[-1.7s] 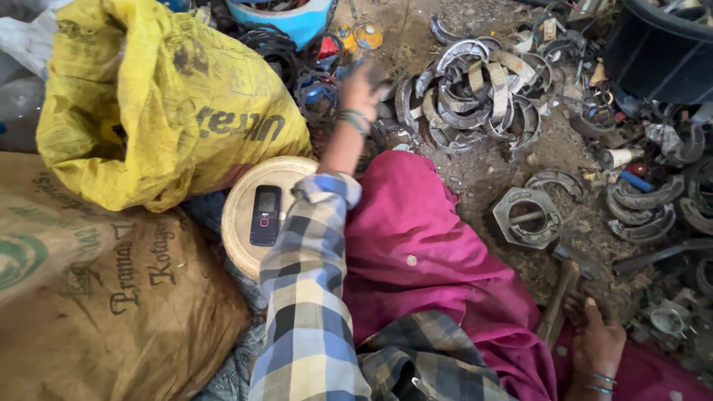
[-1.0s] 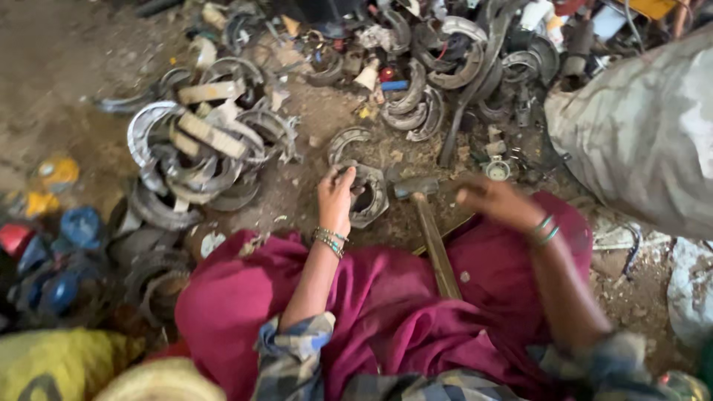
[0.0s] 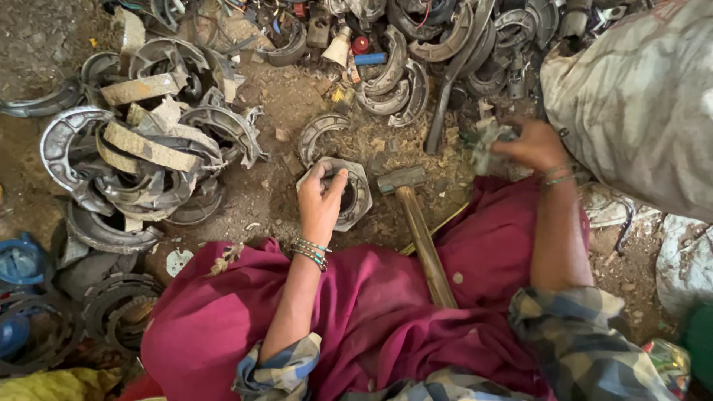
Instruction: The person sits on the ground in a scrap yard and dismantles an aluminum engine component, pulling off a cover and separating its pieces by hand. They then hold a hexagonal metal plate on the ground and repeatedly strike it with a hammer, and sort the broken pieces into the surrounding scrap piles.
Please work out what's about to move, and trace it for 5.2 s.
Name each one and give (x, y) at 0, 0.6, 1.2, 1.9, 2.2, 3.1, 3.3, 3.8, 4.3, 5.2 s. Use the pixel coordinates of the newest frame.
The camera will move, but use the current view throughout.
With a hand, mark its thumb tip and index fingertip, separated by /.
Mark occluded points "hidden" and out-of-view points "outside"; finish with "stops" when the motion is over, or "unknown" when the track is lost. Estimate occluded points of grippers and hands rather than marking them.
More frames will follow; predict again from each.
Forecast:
gray aluminum carburetor body: (490, 144) (474, 112) (499, 98) (552, 139) (570, 153) (557, 124) (538, 101) (520, 93) (517, 110) (520, 98)
small dark metal piece: (329, 178) (333, 182) (335, 184) (339, 187) (339, 188) (340, 189) (339, 189) (341, 188) (339, 189) (346, 187)
left hand: (344, 171)/(342, 166) (349, 177)/(341, 174) (352, 179)/(344, 176) (356, 183)/(347, 181) (356, 184)/(349, 184) (357, 186)/(347, 181) (356, 185)/(346, 181) (358, 185)/(349, 179) (357, 186)/(347, 179) (361, 183)/(353, 176)
right hand: (484, 147)/(495, 119) (508, 101)/(492, 100) (527, 96)/(511, 95) (569, 98)/(541, 110) (586, 112)/(555, 129) (568, 102)/(544, 101) (556, 98)/(540, 88) (549, 90)/(533, 88) (575, 106)/(558, 102) (476, 99)/(469, 96)

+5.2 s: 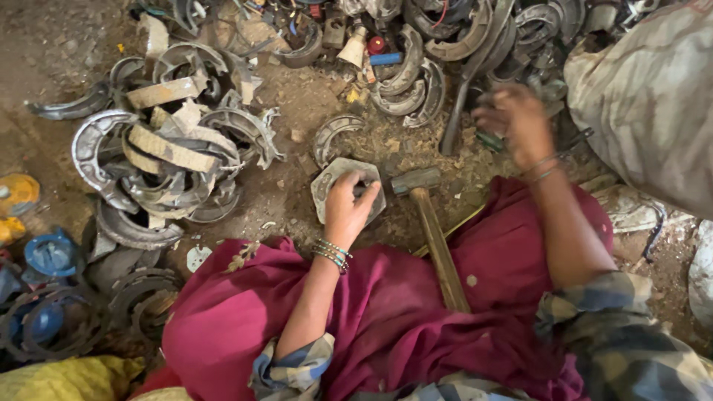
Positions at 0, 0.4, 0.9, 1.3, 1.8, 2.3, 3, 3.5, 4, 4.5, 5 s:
wooden-handled hammer: (433, 232) (433, 232) (433, 232) (432, 230) (429, 226) (427, 200) (419, 215) (509, 204) (473, 217) (427, 209) (478, 201)
small dark metal piece: (361, 187) (287, 148) (359, 168) (366, 159) (371, 152) stops
left hand: (376, 183)/(368, 176) (302, 144)/(299, 134) (382, 193)/(368, 174) (379, 190)/(372, 179) (388, 181)/(378, 174) (384, 176)/(381, 174) (383, 178)/(382, 174) (378, 180)/(380, 180) (383, 181)/(379, 179) (376, 169)/(378, 170) (383, 178)/(380, 177)
right hand: (496, 97)/(489, 94) (434, 144)/(427, 118) (442, 162)/(443, 145) (429, 191)/(417, 197) (414, 206)/(419, 217) (428, 209)/(449, 192) (430, 209)/(447, 187) (465, 203)/(488, 177) (453, 209)/(468, 186) (431, 215)/(437, 191) (453, 202)/(471, 181)

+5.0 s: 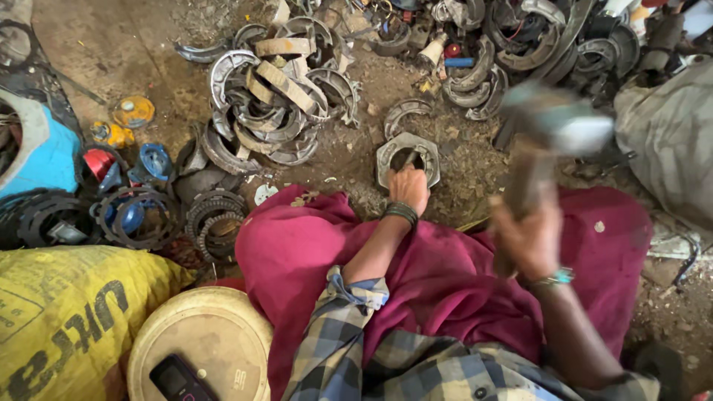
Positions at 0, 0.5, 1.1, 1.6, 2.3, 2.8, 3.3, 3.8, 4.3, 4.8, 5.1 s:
wooden-handled hammer: (533, 176) (563, 178) (515, 191) (478, 198) (470, 201) (580, 183) (580, 187) (491, 199) (515, 185) (647, 186) (469, 199)
left hand: (423, 185)/(420, 185) (421, 182)/(419, 182) (422, 180)/(421, 181) (420, 173)/(421, 172) (420, 173)/(421, 169) (420, 180)/(421, 177) (423, 180)/(421, 180) (419, 170)/(418, 169) (421, 179)/(420, 180) stops
right hand: (494, 206)/(514, 190) (508, 210)/(530, 192) (488, 222)/(501, 206) (469, 225)/(481, 213) (465, 230)/(473, 213) (517, 206)/(524, 202) (521, 216)/(530, 209) (478, 223)/(484, 216) (486, 215)/(501, 211) (567, 200)/(567, 194) (468, 216)/(487, 209)

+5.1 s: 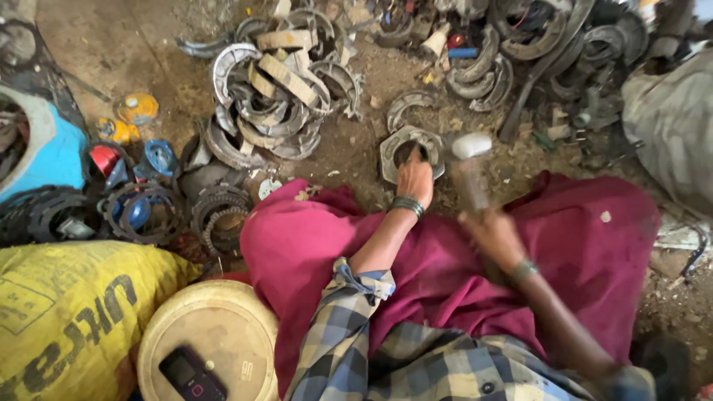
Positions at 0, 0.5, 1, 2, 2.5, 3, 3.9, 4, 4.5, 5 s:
wooden-handled hammer: (474, 192) (661, 178) (513, 190) (495, 200) (495, 208) (495, 219) (479, 233) (479, 234) (481, 239) (481, 245)
small dark metal piece: (423, 153) (423, 153) (424, 152) (420, 137) (420, 151) (422, 154) (415, 175) (415, 176) (410, 186) (414, 190)
left hand: (427, 168)/(425, 169) (426, 169)/(425, 171) (425, 168)/(424, 164) (435, 152)/(429, 147) (442, 146)/(424, 145) (437, 169)/(414, 134) (422, 204)/(415, 181) (419, 207)/(415, 177) (413, 211)/(409, 209) (419, 216)/(413, 212)
right hand: (472, 208)/(492, 202) (572, 197)/(582, 186) (499, 218)/(508, 211) (482, 184)/(475, 199) (491, 189)/(485, 196) (490, 200)/(482, 205) (476, 213)/(467, 218) (476, 212)/(467, 220) (481, 212)/(469, 221) (479, 216)/(473, 223)

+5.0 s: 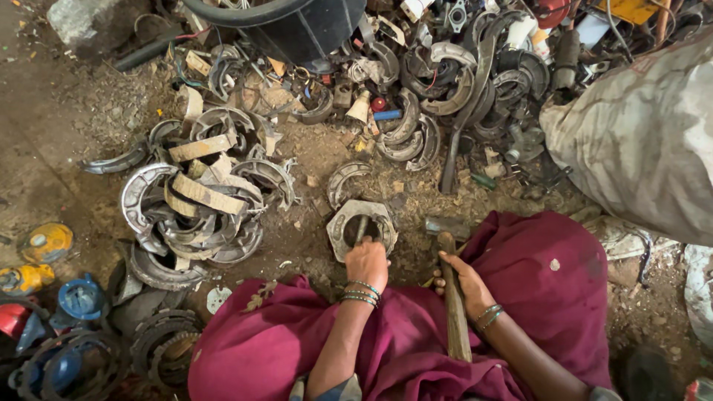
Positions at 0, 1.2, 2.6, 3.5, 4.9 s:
wooden-handled hammer: (451, 278) (493, 231) (539, 226) (444, 248) (448, 248)
small dark metal piece: (375, 235) (380, 213) stops
left hand: (387, 261)/(379, 258) (384, 233)/(386, 235) (389, 230)/(391, 231) (391, 226)/(391, 225) (386, 231)/(388, 230)
right hand: (442, 250)/(439, 257) (460, 255)/(475, 226) (485, 249)/(510, 229) (436, 258)/(453, 242) (439, 258)/(453, 240)

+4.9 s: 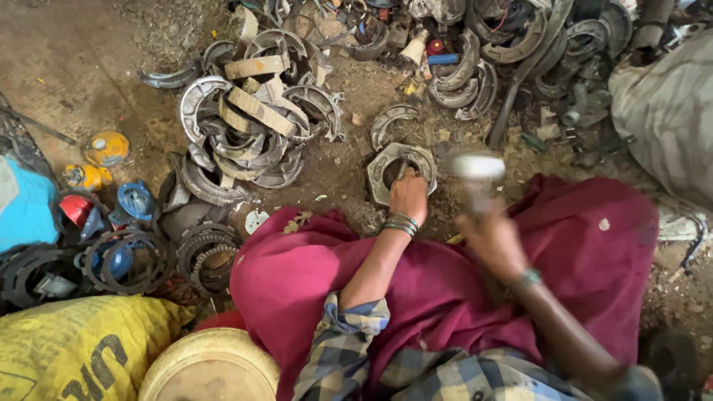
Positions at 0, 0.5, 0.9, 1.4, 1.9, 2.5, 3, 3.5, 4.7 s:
wooden-handled hammer: (481, 212) (605, 198) (482, 215) (503, 208) (620, 203) (529, 199) (468, 226) (582, 209) (594, 152)
small dark metal piece: (414, 168) (412, 167) (413, 166) (412, 167) (413, 166) (414, 164) (411, 165) (412, 170) (401, 174)
left hand: (417, 191)/(419, 191) (418, 187)/(419, 188) (417, 179)/(420, 173) (416, 187)/(418, 187) (417, 185)/(419, 186) (421, 184)/(420, 182) (418, 181)/(417, 182) (419, 193)/(418, 190) (422, 195)/(406, 183)
right hand: (470, 220)/(488, 204) (532, 209)/(559, 194) (471, 228)/(487, 216) (481, 221)/(502, 204) (552, 207)/(557, 194) (501, 217)/(517, 203) (465, 236)/(479, 224) (523, 223)/(540, 205) (625, 136)/(584, 132)

